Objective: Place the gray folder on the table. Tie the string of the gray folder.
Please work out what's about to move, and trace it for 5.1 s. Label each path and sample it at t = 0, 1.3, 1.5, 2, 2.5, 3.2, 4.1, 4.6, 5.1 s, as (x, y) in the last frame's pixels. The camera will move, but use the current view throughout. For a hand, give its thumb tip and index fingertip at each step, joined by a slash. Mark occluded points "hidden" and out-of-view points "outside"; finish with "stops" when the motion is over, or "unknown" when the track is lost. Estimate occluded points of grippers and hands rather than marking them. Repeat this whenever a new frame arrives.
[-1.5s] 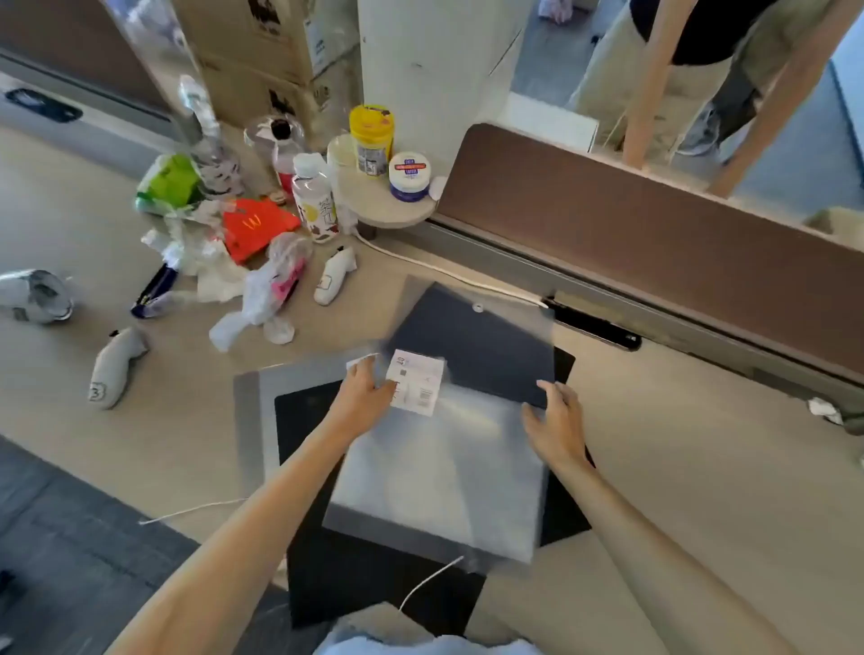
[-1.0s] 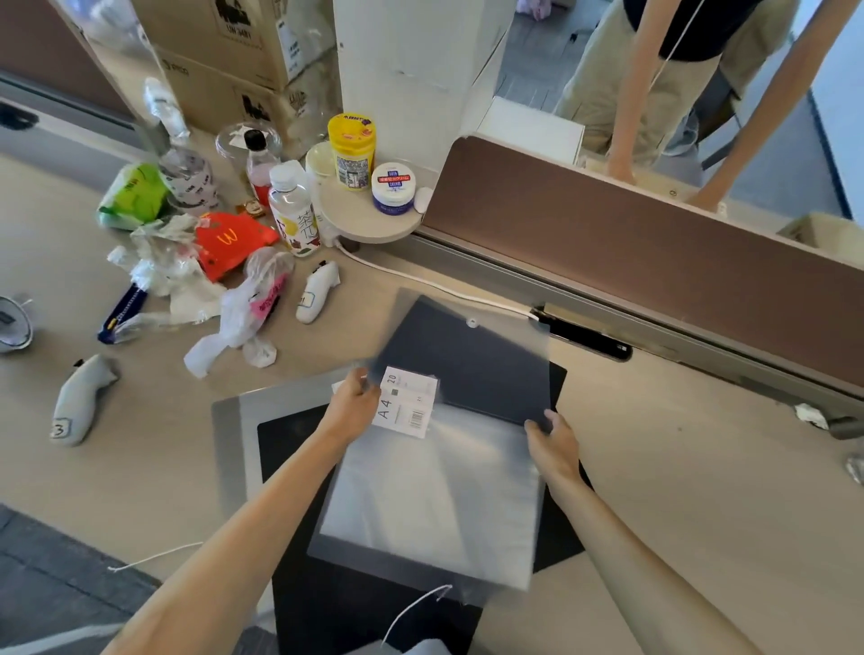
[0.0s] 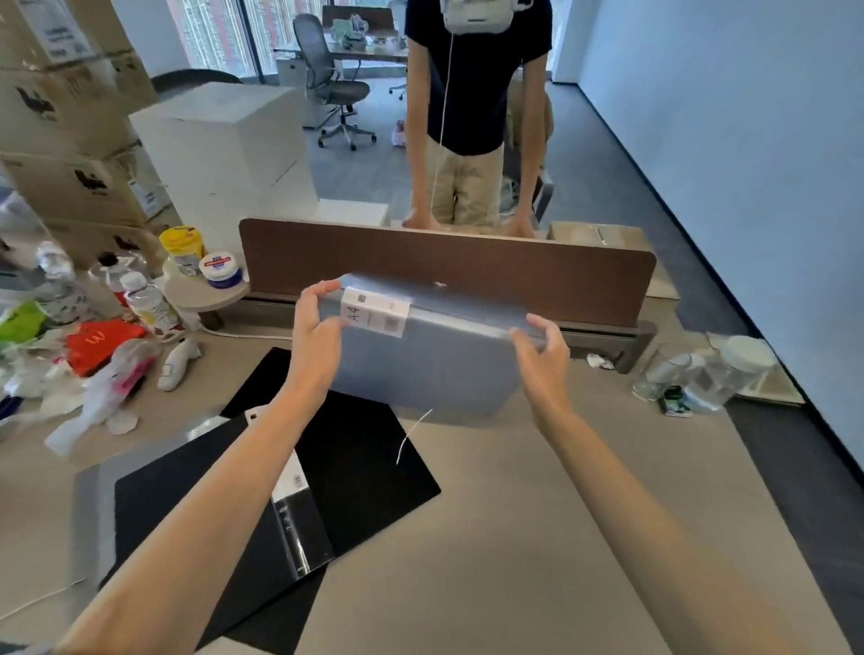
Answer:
translucent gray folder with string: (424, 351) (399, 421) (407, 419) (415, 415) (405, 461) (400, 499) (405, 503) (446, 494) (435, 506)
left hand: (343, 322)/(344, 282) (374, 454)/(371, 453) (388, 435)/(377, 443) (380, 416)/(377, 405) (344, 433)/(350, 420) (363, 496)/(383, 461) (373, 487)/(352, 455) (409, 469)/(404, 460) (399, 474)/(391, 446)
right hand: (513, 329)/(522, 317) (438, 484)/(434, 486) (467, 497)/(457, 494) (517, 479)/(509, 479) (497, 444)/(484, 453) (458, 530)/(461, 505) (478, 538)/(472, 497) (529, 556)/(529, 533) (553, 556)/(549, 549)

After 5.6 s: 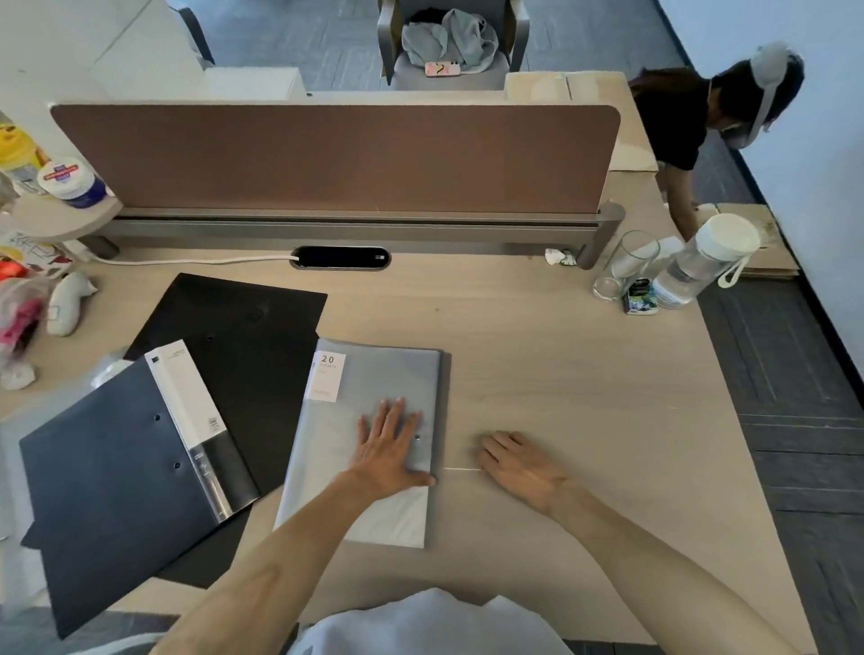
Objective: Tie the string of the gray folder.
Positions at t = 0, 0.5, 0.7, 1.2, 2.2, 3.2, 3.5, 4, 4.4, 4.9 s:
left hand: (436, 477)/(415, 407) (449, 467)/(406, 405) (455, 472)/(417, 410) (419, 495)/(411, 440) (384, 523)/(399, 475) (393, 494)/(389, 435) (392, 495)/(380, 430) stops
right hand: (497, 466)/(495, 462) (541, 454)/(512, 431) (538, 463)/(523, 454) (420, 430)/(423, 440) (406, 426)/(402, 432) (438, 500)/(438, 498) (426, 483)/(413, 467) (423, 436)/(429, 437) (438, 486)/(434, 473) (452, 497)/(434, 479)

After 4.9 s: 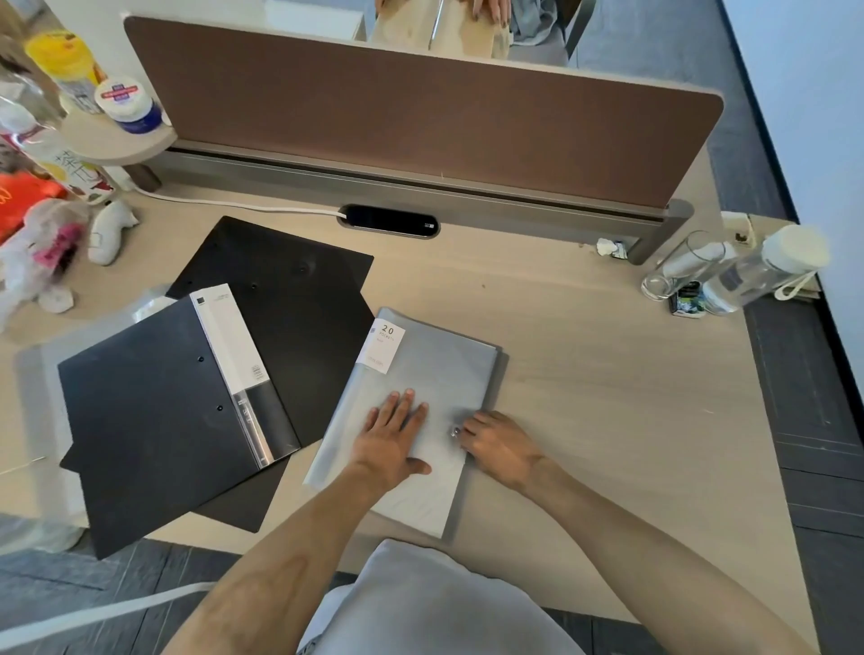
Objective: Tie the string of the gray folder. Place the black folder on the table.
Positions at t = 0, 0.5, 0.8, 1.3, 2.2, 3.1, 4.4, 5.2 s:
translucent gray folder with string: (408, 419) (408, 417) (406, 418) (407, 419) (407, 418) (408, 418) (481, 424) (584, 426)
left hand: (427, 459)/(422, 397) (428, 459)/(422, 397) (427, 459)/(422, 397) (427, 459)/(422, 398) (427, 460)/(422, 398) (428, 458)/(421, 398) (445, 406)/(442, 383) (502, 413)/(498, 393)
right hand: (487, 471)/(472, 452) (466, 460)/(466, 453) (458, 441)/(461, 439) (457, 434)/(470, 438) (462, 429)/(475, 427) (475, 459)/(476, 448) (538, 437)/(540, 437) (599, 417)/(594, 393)

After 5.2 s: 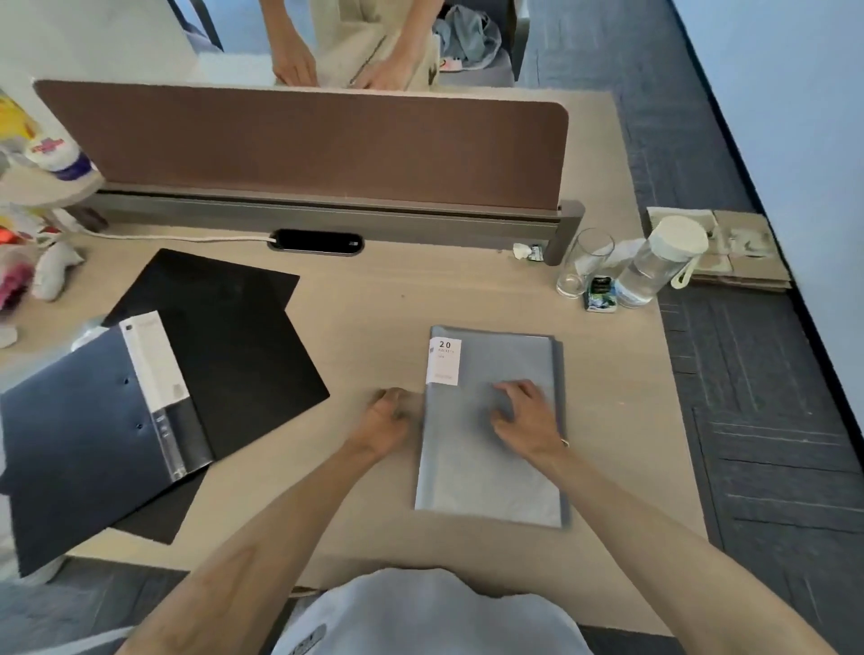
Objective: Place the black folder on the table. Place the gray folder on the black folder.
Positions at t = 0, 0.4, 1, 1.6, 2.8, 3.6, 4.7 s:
translucent gray folder with string: (491, 424) (491, 418) (491, 418) (491, 418) (491, 418) (495, 422) (353, 404)
black folder with white spine label: (159, 405) (159, 405) (131, 412) (100, 401) (297, 408) (350, 401) (362, 397)
left hand: (404, 415)/(405, 397) (261, 409)/(276, 394) (155, 429)/(139, 390) (93, 401)/(58, 390) (245, 399)/(242, 374) (388, 401)/(390, 378) (304, 401)/(305, 371)
right hand: (498, 414)/(497, 391) (318, 405)/(319, 389) (248, 377)/(280, 373) (214, 372)/(221, 353) (359, 403)/(380, 389) (540, 424)/(558, 422) (394, 413)/(394, 420)

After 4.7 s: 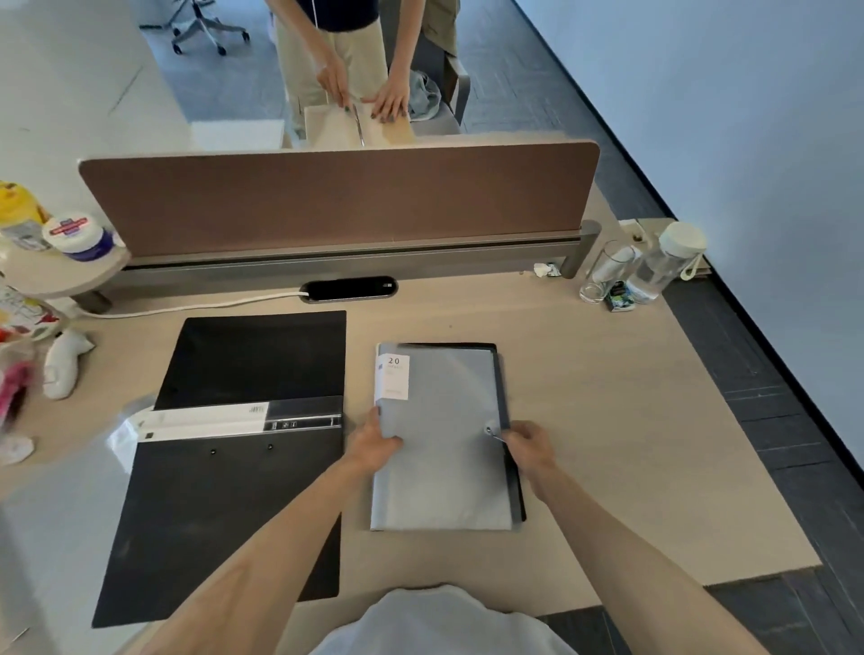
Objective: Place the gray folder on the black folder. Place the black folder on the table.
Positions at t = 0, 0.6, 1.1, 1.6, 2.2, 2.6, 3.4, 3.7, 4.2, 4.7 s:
translucent gray folder with string: (443, 435) (545, 429) (552, 422) (548, 409) stops
black folder with white spine label: (452, 425) (553, 421) (547, 406) stops
black folder with white spine label: (240, 425) (240, 425) (240, 425) (240, 425) (236, 431) (233, 446) (263, 411) (253, 365) (322, 423) (368, 429)
left hand: (401, 441)/(383, 414) (501, 440)/(483, 408) (478, 435)/(469, 403) (275, 474)/(266, 447) (216, 507)/(225, 475) (219, 503)/(206, 487) (250, 438)/(189, 447) (210, 405)/(170, 401) (256, 415)/(255, 403) (346, 427)/(350, 400)
right hand: (494, 432)/(497, 439) (589, 422)/(595, 418) (565, 415)/(561, 388) (347, 426)/(359, 413) (299, 392)/(310, 400) (307, 419)/(307, 410) (364, 456)/(352, 438) (355, 398)/(360, 403) (382, 393)/(387, 397) (435, 400)/(435, 391)

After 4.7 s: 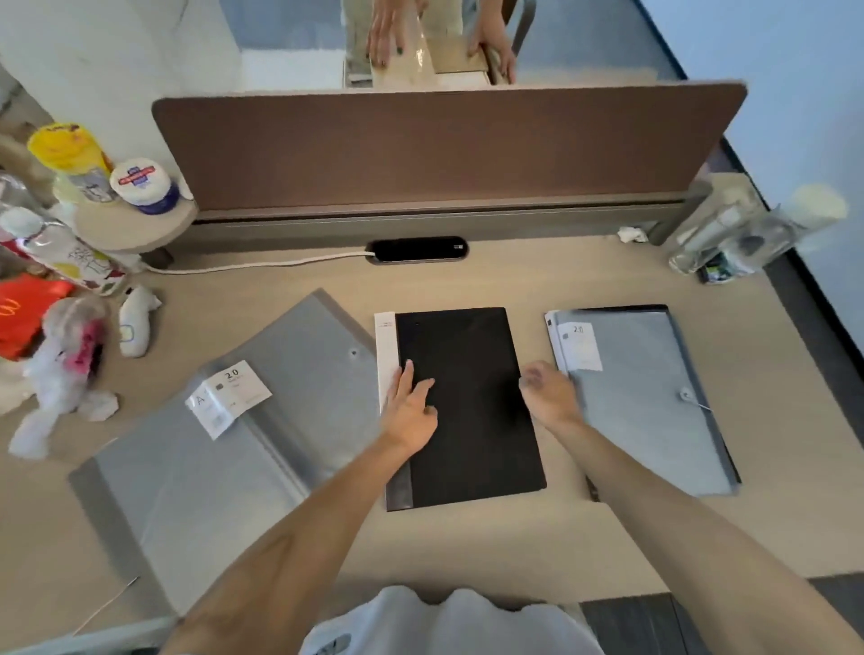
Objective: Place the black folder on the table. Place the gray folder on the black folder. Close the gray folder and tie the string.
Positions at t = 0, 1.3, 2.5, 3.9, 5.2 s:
translucent gray folder with string: (641, 398) (595, 417) (483, 410) (631, 383) (631, 383)
black folder with white spine label: (640, 396) (602, 411) (487, 407) (628, 380) (628, 380)
black folder with white spine label: (456, 405) (480, 406) (485, 418) (627, 388) (627, 388)
translucent gray folder with string: (257, 452) (257, 452) (257, 452) (271, 442) (287, 447)
left hand: (429, 401)/(431, 372) (571, 391)/(552, 385) (444, 394)/(432, 389) (453, 426)/(460, 416) (337, 494)/(277, 434)
right hand: (524, 378)/(520, 367) (654, 385)/(643, 391) (536, 392)/(536, 394) (540, 394)/(529, 378) (388, 401)/(395, 398)

